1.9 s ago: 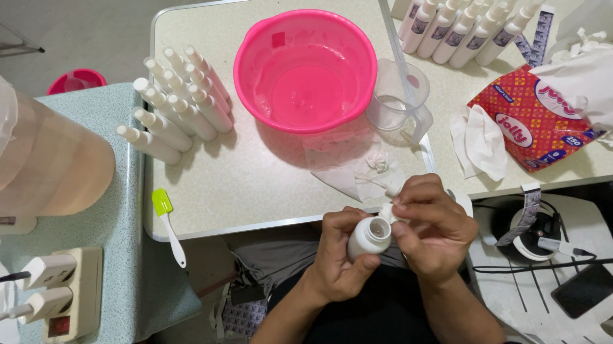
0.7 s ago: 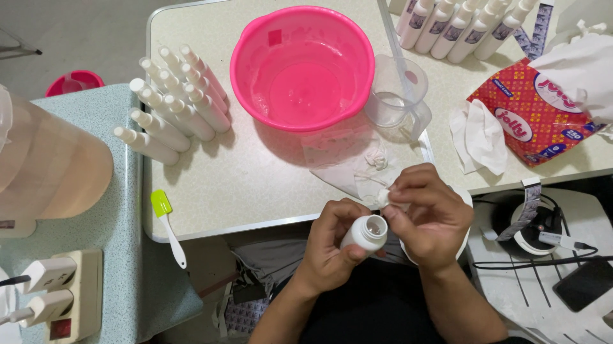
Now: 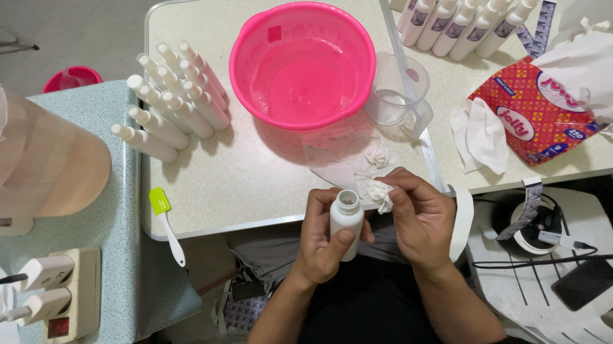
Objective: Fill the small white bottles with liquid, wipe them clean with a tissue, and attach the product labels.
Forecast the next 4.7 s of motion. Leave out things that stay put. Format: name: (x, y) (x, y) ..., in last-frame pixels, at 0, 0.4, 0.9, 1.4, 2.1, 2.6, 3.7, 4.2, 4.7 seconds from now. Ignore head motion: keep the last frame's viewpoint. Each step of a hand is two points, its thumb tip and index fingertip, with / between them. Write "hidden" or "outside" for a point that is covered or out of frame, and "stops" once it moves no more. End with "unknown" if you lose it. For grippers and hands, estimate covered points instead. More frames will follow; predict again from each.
small white plastic bottle: (346, 225) (343, 207) (348, 210) (348, 208) (350, 213) (350, 214) (341, 213) (346, 209) (318, 198)
small crumpled tissue wad: (379, 195) (351, 229) (363, 224) (363, 220) (372, 227) (355, 253) (475, 138) (449, 148) (436, 161)
left hand: (350, 231)/(344, 207) (339, 213)/(346, 183) (353, 222)/(346, 184) (351, 221)/(352, 184) (347, 224)/(355, 190) (343, 222)/(361, 194) (336, 219)/(352, 191) (342, 215)/(358, 188) (308, 211)/(324, 175)
right hand: (393, 190)/(378, 184) (356, 228)/(354, 215) (371, 220)/(366, 212) (372, 223)/(370, 209) (383, 231)/(382, 221) (366, 261)/(362, 241) (484, 135)/(485, 132) (458, 146)/(459, 136) (415, 169)/(426, 153)

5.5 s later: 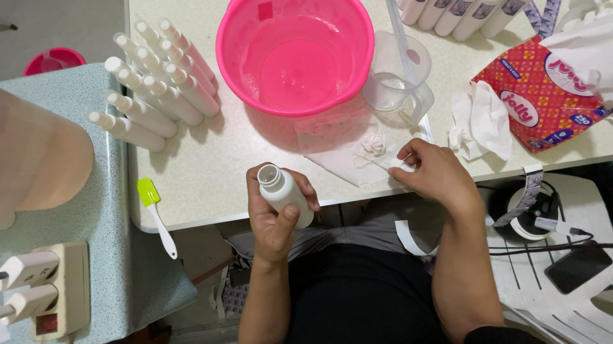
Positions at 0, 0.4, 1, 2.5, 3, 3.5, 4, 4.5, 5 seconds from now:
small white plastic bottle: (285, 196) (289, 197) (291, 198) (363, 196) (355, 209) (360, 233) (362, 262) (365, 239) (362, 218)
white spray pump cap with tube: (398, 167) (397, 170) (440, 171) (439, 197) (393, 206) (398, 218) (405, 233) (396, 211) (397, 193)
left hand: (294, 204)/(278, 169) (300, 207)/(284, 172) (301, 210)/(289, 179) (380, 214)/(368, 179) (379, 228)/(369, 183) (358, 247)/(377, 211) (352, 243)/(396, 260) (360, 236)/(387, 228) (374, 227)/(377, 191)
right hand: (392, 173)/(403, 161) (389, 181)/(401, 167) (432, 175)/(438, 174) (422, 210)/(455, 180) (379, 219)/(380, 198) (387, 241)/(407, 213) (405, 244)/(418, 221) (398, 230)/(407, 204) (380, 223)/(409, 189)

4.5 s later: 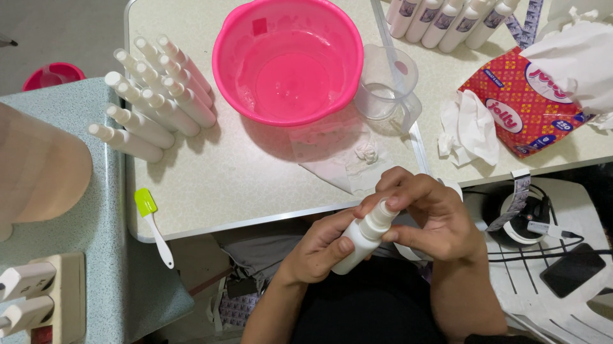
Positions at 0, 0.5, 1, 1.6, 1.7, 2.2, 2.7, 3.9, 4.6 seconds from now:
small white plastic bottle: (355, 246) (352, 225) (350, 224) (352, 222) (349, 222) (351, 223) (350, 222) (356, 235) (347, 232)
white spray pump cap with tube: (379, 217) (380, 199) (376, 200) (376, 201) (374, 202) (376, 203) (374, 201) (372, 214) (356, 201)
left hand: (350, 242)/(377, 235) (364, 233)/(366, 199) (363, 234)/(364, 197) (363, 234)/(364, 196) (361, 233)/(362, 194) (360, 234)/(363, 199) (361, 233)/(363, 195) (380, 250)/(379, 208) (368, 239)/(364, 230)
right hand: (386, 236)/(393, 210) (368, 229)/(394, 196) (384, 217)/(386, 195) (377, 222)/(386, 195) (374, 220)/(388, 197) (382, 226)/(383, 202) (367, 225)/(384, 198) (367, 238)/(348, 216) (478, 170)/(499, 133)

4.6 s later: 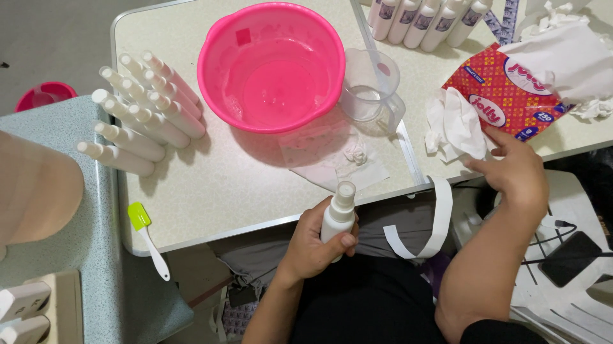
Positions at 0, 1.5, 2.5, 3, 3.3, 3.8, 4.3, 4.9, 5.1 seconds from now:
small white plastic bottle: (336, 229) (336, 279) (341, 269) (345, 270) (347, 277) (348, 271) (351, 244) stops
large white tissue: (459, 123) (340, 239) (346, 234) (344, 234) (346, 246) (343, 243) (362, 204) (368, 212) (365, 208)
left hand: (356, 235)/(353, 227) (350, 279)/(367, 279) (351, 268)/(373, 265) (346, 277)/(370, 276) (344, 283)/(374, 283) (347, 218)/(378, 242) (372, 248)/(382, 232) (367, 251)/(378, 224) (366, 249)/(374, 224)
right hand: (465, 162)/(484, 125) (383, 254)/(374, 236) (384, 247)/(377, 222) (385, 242)/(374, 228) (389, 257)/(386, 240) (374, 233)/(374, 230) (373, 221)/(390, 203) (381, 212)/(390, 192) (378, 207)/(375, 195)

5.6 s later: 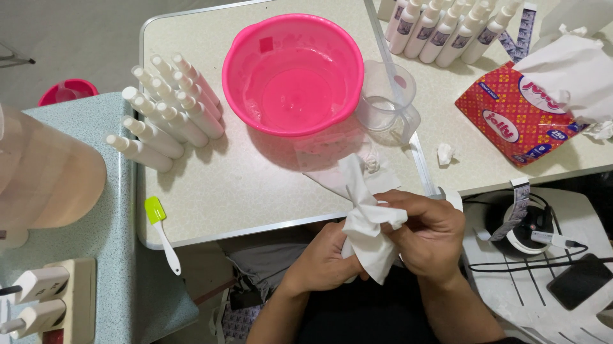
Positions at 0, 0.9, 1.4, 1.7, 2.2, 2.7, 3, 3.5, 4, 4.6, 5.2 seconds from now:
small white plastic bottle: (352, 254) (344, 236) (349, 253) (353, 254) (355, 251) (355, 251) (346, 259) (347, 258) (353, 247) (351, 243) (348, 243)
white spray pump cap with tube: hidden (351, 198) (360, 203) hidden hidden hidden hidden hidden (365, 218) (363, 203) (358, 201)
large white tissue: (369, 220) (402, 195) (387, 183) (373, 197) (378, 195) (379, 197) (358, 200) (360, 200) (380, 193) (410, 173) (413, 179)
left hand: (373, 254)/(375, 250) (359, 239)/(358, 230) (351, 240)/(371, 248) (373, 235)/(376, 244) (378, 241)/(377, 247) (380, 240)/(379, 248) (369, 243)/(358, 270) (367, 244)/(370, 261) (368, 248)/(368, 246) (366, 242)/(367, 238) (361, 241)/(366, 235)
right hand: (382, 222)/(381, 209) (413, 189)/(422, 174) (406, 195)/(410, 173) (389, 196)/(391, 188) (389, 195)/(402, 187) (389, 202)/(401, 192) (375, 220)/(379, 195) (374, 219)/(378, 200) (393, 195)/(397, 189) (414, 174)/(423, 162) (421, 173)/(423, 161)

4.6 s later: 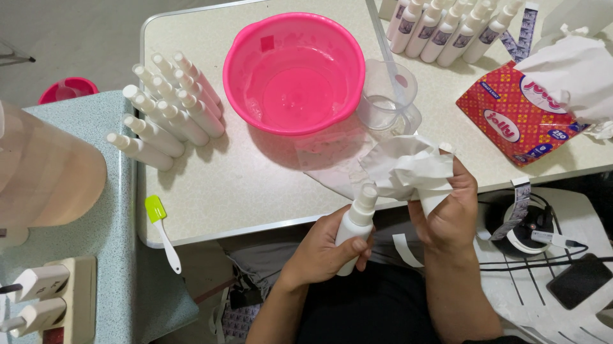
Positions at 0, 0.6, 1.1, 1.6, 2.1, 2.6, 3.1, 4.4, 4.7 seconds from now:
small white plastic bottle: (352, 241) (349, 241) (348, 243) (342, 239) (345, 241) (344, 242) (346, 241) (354, 221) (342, 214)
white spray pump cap with tube: (365, 202) (360, 200) (356, 194) (352, 189) (356, 192) (354, 193) (356, 192) (380, 188) (362, 176)
large white tissue: (412, 171) (415, 178) (364, 193) (492, 132) (475, 134) (474, 139) stops
left hand: (368, 240)/(369, 237) (363, 239)/(368, 234) (368, 239)/(367, 242) (342, 223)/(363, 226) (338, 217)/(367, 229) (335, 218)/(365, 231) (335, 215)/(366, 228) (371, 229)/(360, 204) (360, 220)/(355, 205)
right hand: (416, 172)/(425, 160) (423, 171)/(425, 160) (382, 199)/(383, 190) (515, 128)/(530, 125) (479, 147)/(479, 130) (482, 152)/(472, 135) (472, 144)/(473, 131) (388, 175)/(395, 177) (465, 143)/(449, 167)

